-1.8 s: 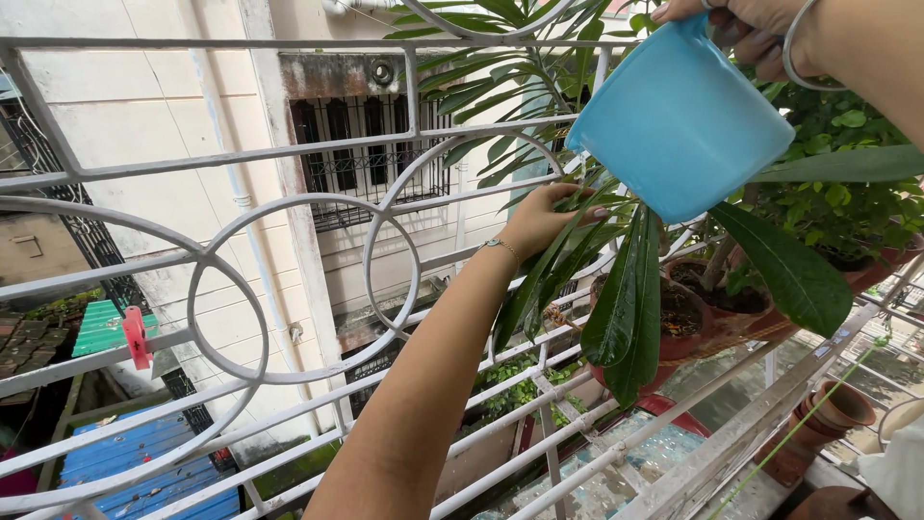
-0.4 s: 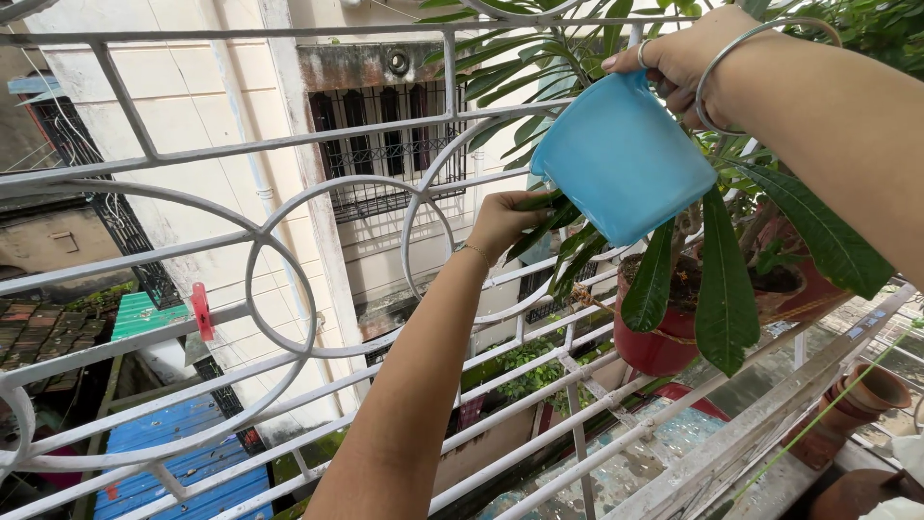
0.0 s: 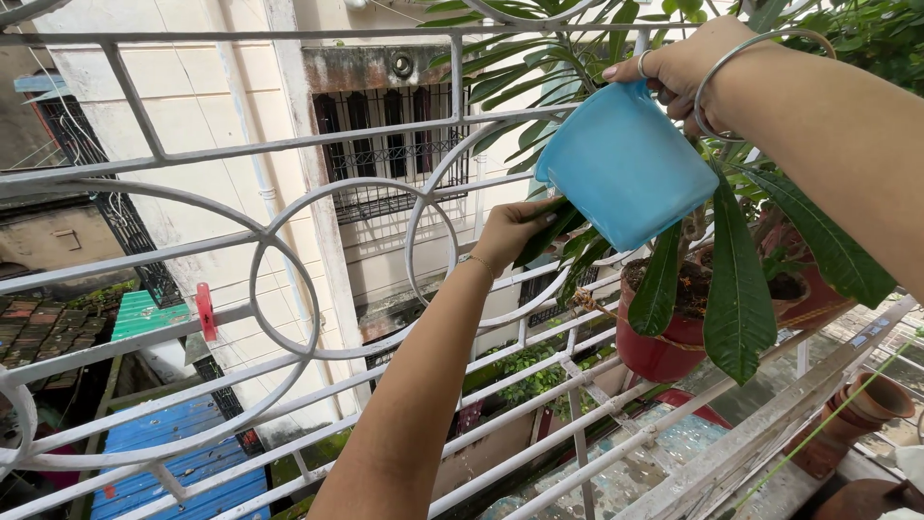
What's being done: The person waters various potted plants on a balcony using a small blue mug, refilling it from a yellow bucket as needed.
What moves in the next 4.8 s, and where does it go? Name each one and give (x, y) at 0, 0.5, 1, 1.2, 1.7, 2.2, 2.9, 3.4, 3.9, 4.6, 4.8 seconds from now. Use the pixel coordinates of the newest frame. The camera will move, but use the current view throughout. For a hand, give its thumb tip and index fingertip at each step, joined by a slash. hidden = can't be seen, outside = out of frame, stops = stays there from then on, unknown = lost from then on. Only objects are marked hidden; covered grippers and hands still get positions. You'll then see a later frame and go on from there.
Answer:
small blue plastic mug: (627, 165) (629, 169) (633, 166) (630, 164) (623, 175) (633, 166) (632, 168) (633, 173) (630, 203) (600, 381) (593, 396)
left hand: (552, 217)/(560, 200) (545, 209)/(550, 198) (534, 209)/(538, 198) (535, 206)/(536, 200) (538, 209)/(543, 198) (543, 210)/(538, 203) (553, 211)/(559, 195) (547, 209)/(549, 195) (542, 250)/(544, 228) (534, 259)/(546, 257) (529, 260)/(538, 265)
right hand: (611, 72)/(648, 87) (620, 76)/(657, 97) (633, 71)/(672, 91) (630, 69)/(672, 90) (619, 85)/(656, 105) (624, 71)/(648, 92) (620, 76)/(654, 96) (630, 78)/(676, 96) (642, 111)/(676, 134) (649, 327)/(658, 344) (638, 362)/(644, 371)

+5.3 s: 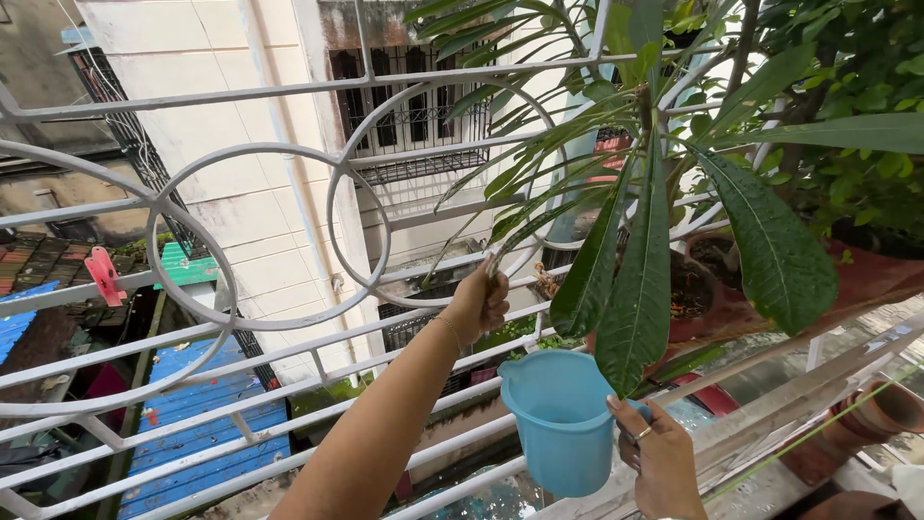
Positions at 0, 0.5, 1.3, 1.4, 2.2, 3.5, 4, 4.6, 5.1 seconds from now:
small blue plastic mug: (563, 420) (566, 425) (589, 416) (598, 408) (659, 291) (654, 252) (655, 262) (633, 332) (601, 395)
left hand: (505, 258)/(514, 278) (583, 186)/(590, 192) (572, 215)/(582, 221) (570, 222)/(581, 228) (574, 253)/(581, 252) (567, 268)/(573, 268) (562, 268)/(569, 267) (560, 250)/(568, 247) (592, 247)/(584, 261)
right hand: (616, 402)/(624, 416) (608, 411)/(613, 426) (634, 401)/(637, 411) (646, 393)/(653, 405) (664, 222)/(694, 213) (637, 190)/(679, 215) (636, 199)/(684, 218) (670, 283)/(679, 306) (646, 362)/(650, 378)

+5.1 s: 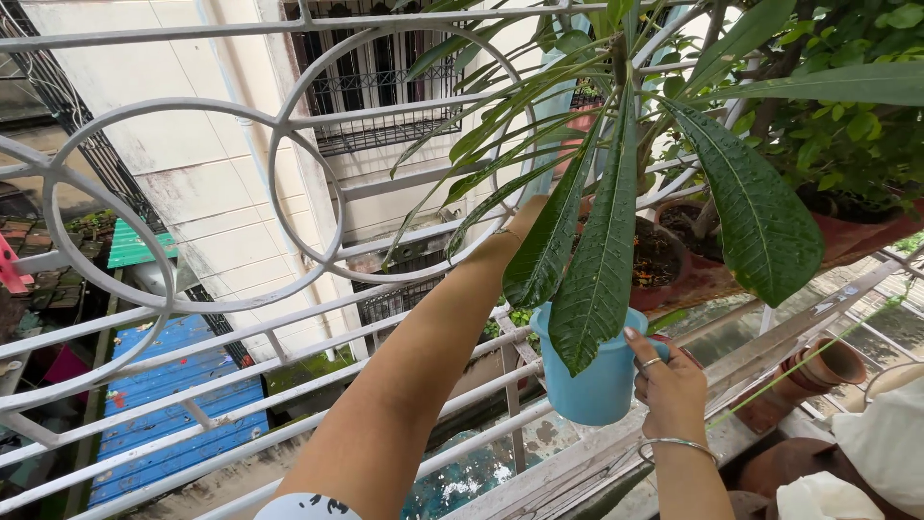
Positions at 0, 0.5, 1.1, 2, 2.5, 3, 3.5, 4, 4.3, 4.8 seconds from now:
small blue plastic mug: (591, 368) (585, 367) (573, 367) (570, 357) (641, 365) (712, 394) (782, 380) (828, 371) (916, 353) (860, 377)
left hand: (575, 219)/(566, 233) (584, 207)/(572, 220) (509, 245)/(502, 262) (505, 280)/(522, 289) (593, 353)/(601, 307) (691, 406)/(667, 328) (788, 405)/(748, 318) (719, 347)/(717, 314) (706, 300)/(707, 286) (805, 319)/(787, 320)
right hand: (634, 335)/(638, 350) (630, 349)/(630, 358) (614, 350)/(633, 335) (666, 354)/(667, 375) (698, 394)/(704, 389) (812, 417)/(791, 403) (858, 387)/(831, 387) outside/(923, 382) outside outside

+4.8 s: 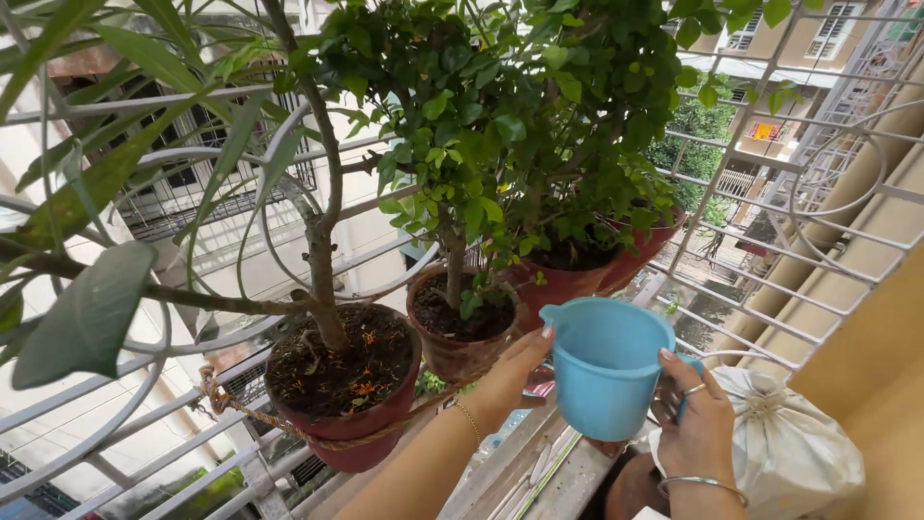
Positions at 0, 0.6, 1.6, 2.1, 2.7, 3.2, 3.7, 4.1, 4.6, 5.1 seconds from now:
small blue plastic mug: (608, 367) (585, 358) (683, 256) (709, 224) (706, 192) (700, 168) (702, 165) (711, 174) (707, 173) (715, 192)
left hand: (544, 329)/(551, 327) (548, 351)/(538, 323) (561, 307)/(580, 313) (569, 259)/(603, 289) (599, 248)/(616, 247) (604, 244)/(625, 247) (607, 236)/(628, 238) (606, 238)/(632, 242) (606, 240)/(629, 244) (603, 247)/(631, 250)
right hand: (668, 356)/(676, 366) (651, 360)/(654, 368) (722, 230)/(731, 236) (731, 179)/(745, 185) (717, 140)/(728, 147) (701, 120)/(750, 108) (711, 112)/(758, 100) (725, 119)/(747, 125) (718, 122)/(746, 116) (728, 140)/(752, 147)

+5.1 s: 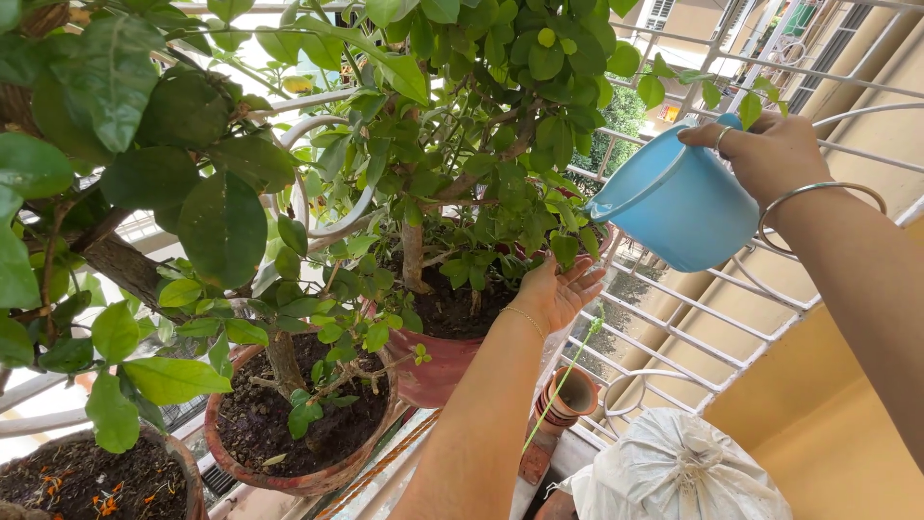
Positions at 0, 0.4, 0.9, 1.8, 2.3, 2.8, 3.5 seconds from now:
small blue plastic mug: (676, 199) (666, 205) (670, 217) (655, 182) (641, 184) (638, 194) (655, 194)
left hand: (546, 254)/(577, 257) (548, 254)/(577, 256) (551, 263)/(580, 261) (553, 268)/(580, 267) (552, 269)/(580, 269) (552, 271)/(580, 271) (557, 280)/(588, 284)
right hand: (694, 139)/(716, 147) (690, 148)/(711, 162) (693, 154)/(713, 172) (676, 109)/(693, 124) (655, 114)/(675, 127) (655, 126)/(676, 139) (665, 121)/(686, 123)

